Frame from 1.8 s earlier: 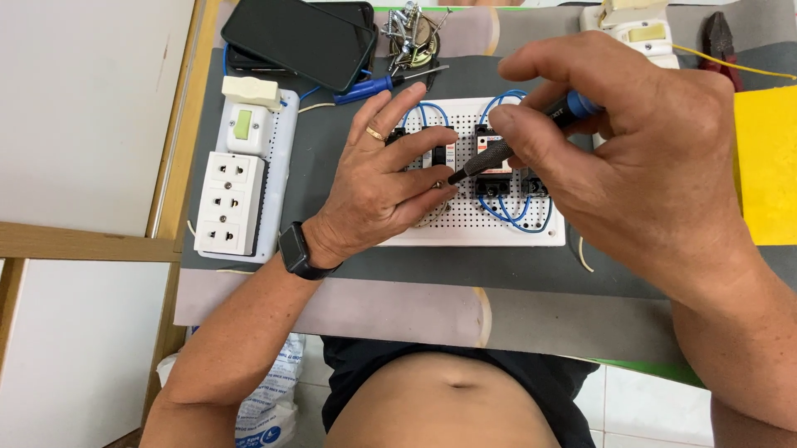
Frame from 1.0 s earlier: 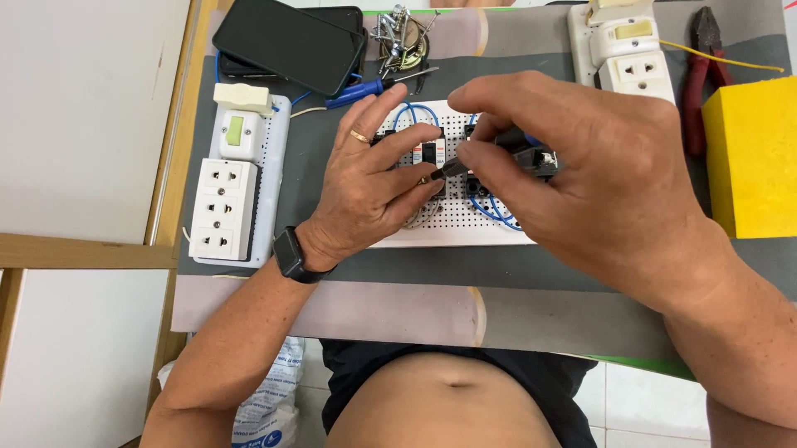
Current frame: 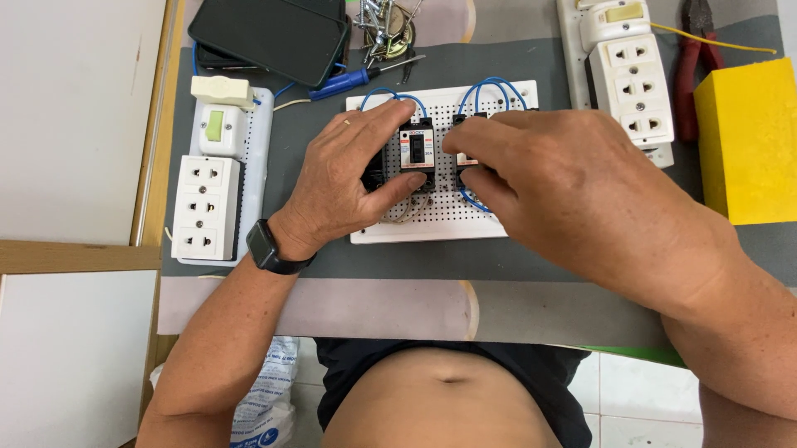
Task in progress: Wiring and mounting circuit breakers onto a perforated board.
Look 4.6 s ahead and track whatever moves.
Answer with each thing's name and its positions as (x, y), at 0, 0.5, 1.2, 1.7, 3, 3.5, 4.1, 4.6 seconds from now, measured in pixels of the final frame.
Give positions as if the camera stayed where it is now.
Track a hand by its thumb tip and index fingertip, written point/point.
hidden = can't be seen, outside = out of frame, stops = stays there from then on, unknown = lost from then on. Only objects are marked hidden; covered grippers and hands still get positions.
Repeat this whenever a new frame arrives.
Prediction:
black and blue screwdriver: hidden hidden hidden (540, 147) (534, 141) (513, 149) (489, 159) (552, 140)
left hand: (422, 178)/(409, 109) (425, 180)/(412, 111) (425, 181)/(417, 121) stops
right hand: (475, 163)/(452, 150) (476, 168)/(481, 186) (458, 160)/(513, 164) (474, 168)/(455, 133) (451, 160)/(483, 160) (493, 171)/(442, 126) (459, 164)/(462, 141) (518, 135)/(548, 133)

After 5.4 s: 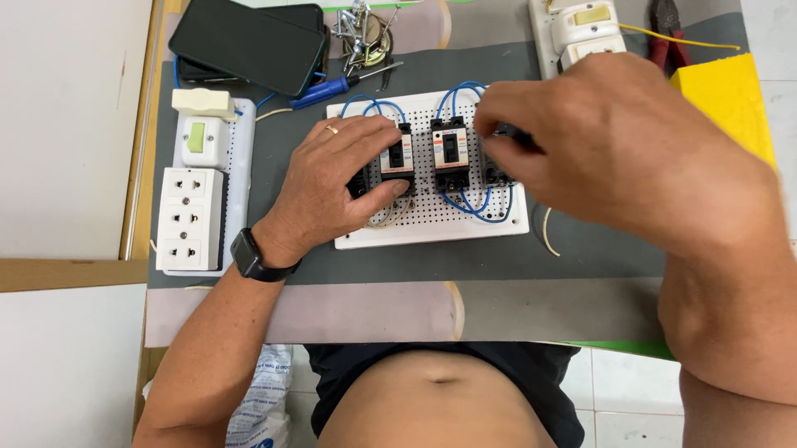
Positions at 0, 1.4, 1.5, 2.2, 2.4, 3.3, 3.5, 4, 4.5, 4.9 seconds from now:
left hand: (405, 181)/(398, 133) (406, 182)/(399, 132) (404, 183)/(398, 133) (405, 181)/(398, 133) (404, 183)/(397, 133) (403, 199)/(389, 119) (401, 197)/(386, 116) (402, 200)/(387, 126) (400, 199)/(386, 127) (398, 201)/(382, 106)
right hand: (504, 125)/(507, 136) (496, 118)/(514, 123) (509, 139)/(482, 128) (499, 130)/(453, 115) (496, 134)/(484, 109) (495, 116)/(510, 121) (485, 141)/(481, 138) (494, 128)/(488, 115) (495, 157)/(450, 150) (486, 142)/(463, 128)

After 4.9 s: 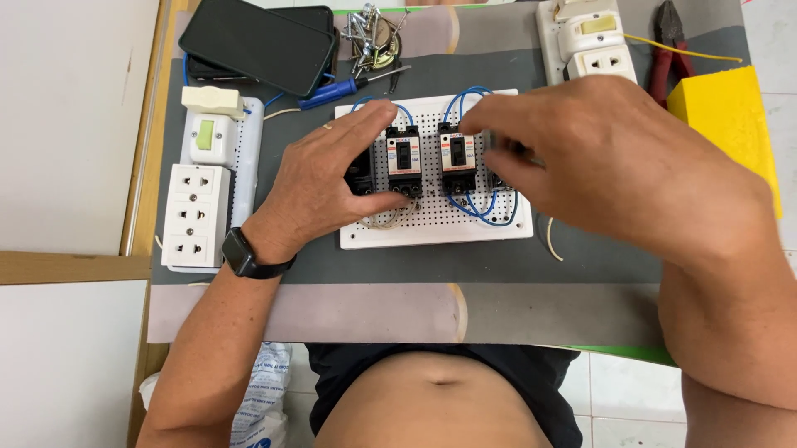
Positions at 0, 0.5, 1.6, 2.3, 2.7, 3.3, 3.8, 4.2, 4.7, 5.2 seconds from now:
black and blue screwdriver: (524, 152) (531, 150) (533, 143) (532, 143) (534, 141) (536, 139) (530, 152) (529, 150) (534, 137) (535, 141)
left hand: (404, 203)/(392, 109) (402, 207)/(396, 112) (401, 204)/(398, 121) (399, 207)/(397, 110) (401, 206)/(394, 124) stops
right hand: (495, 146)/(472, 131) (508, 144)/(512, 150) (507, 136)/(512, 139) (503, 132)/(518, 133) (509, 148)/(473, 141) (504, 139)/(502, 124) (507, 151)/(474, 137) (506, 150)/(499, 138) (502, 120)/(546, 136) (502, 141)/(528, 143)

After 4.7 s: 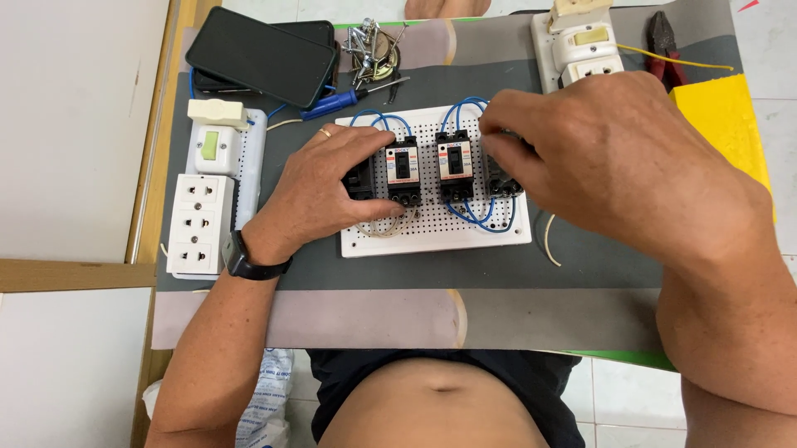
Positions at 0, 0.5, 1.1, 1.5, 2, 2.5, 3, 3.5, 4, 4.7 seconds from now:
black and blue screwdriver: (526, 146) (527, 149) (537, 160) (532, 154) (523, 159) (524, 152) (527, 157) (528, 144) (524, 150) (518, 159)
right hand: (494, 129)/(538, 144) (495, 150)/(520, 151) (539, 170)/(516, 149) (530, 162)/(493, 141) (499, 161)/(509, 160) (515, 166)/(474, 118) (498, 158)/(510, 156) (502, 124)/(539, 150) (500, 170)/(444, 148) (503, 155)/(464, 145)

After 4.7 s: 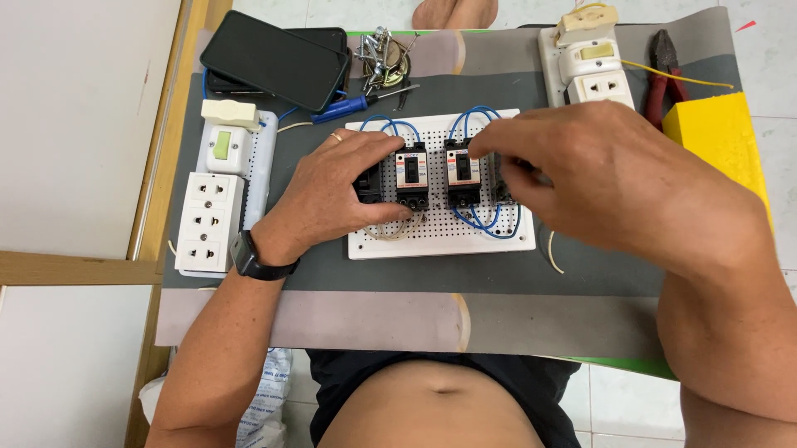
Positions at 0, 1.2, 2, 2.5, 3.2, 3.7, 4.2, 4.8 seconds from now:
right hand: (512, 162)/(475, 151) (518, 177)/(470, 160) (519, 180)/(486, 160) (509, 145)/(518, 131) (506, 182)/(458, 166) (516, 174)/(494, 160) (496, 164)/(507, 157) (519, 164)/(521, 156)

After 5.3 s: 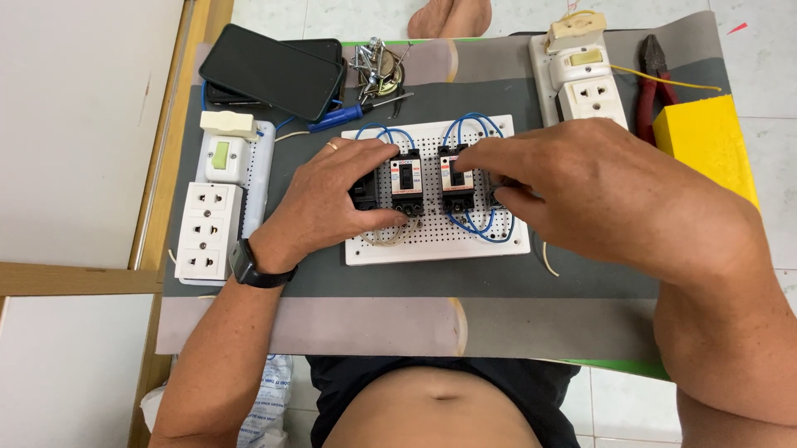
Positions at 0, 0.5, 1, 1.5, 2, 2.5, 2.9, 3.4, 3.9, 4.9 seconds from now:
black and blue screwdriver: (511, 182) (518, 167) (519, 166) (519, 163) (519, 160) (525, 163) (520, 167) (513, 180) (515, 175) (521, 164)
right hand: (504, 185)/(459, 160) (498, 166)/(506, 162) (498, 162)/(503, 157) (499, 185)/(458, 165) (490, 161)/(482, 126) (498, 158)/(498, 142) (499, 159)/(490, 152) (504, 182)/(463, 167) (497, 171)/(478, 163) (498, 162)/(491, 143)

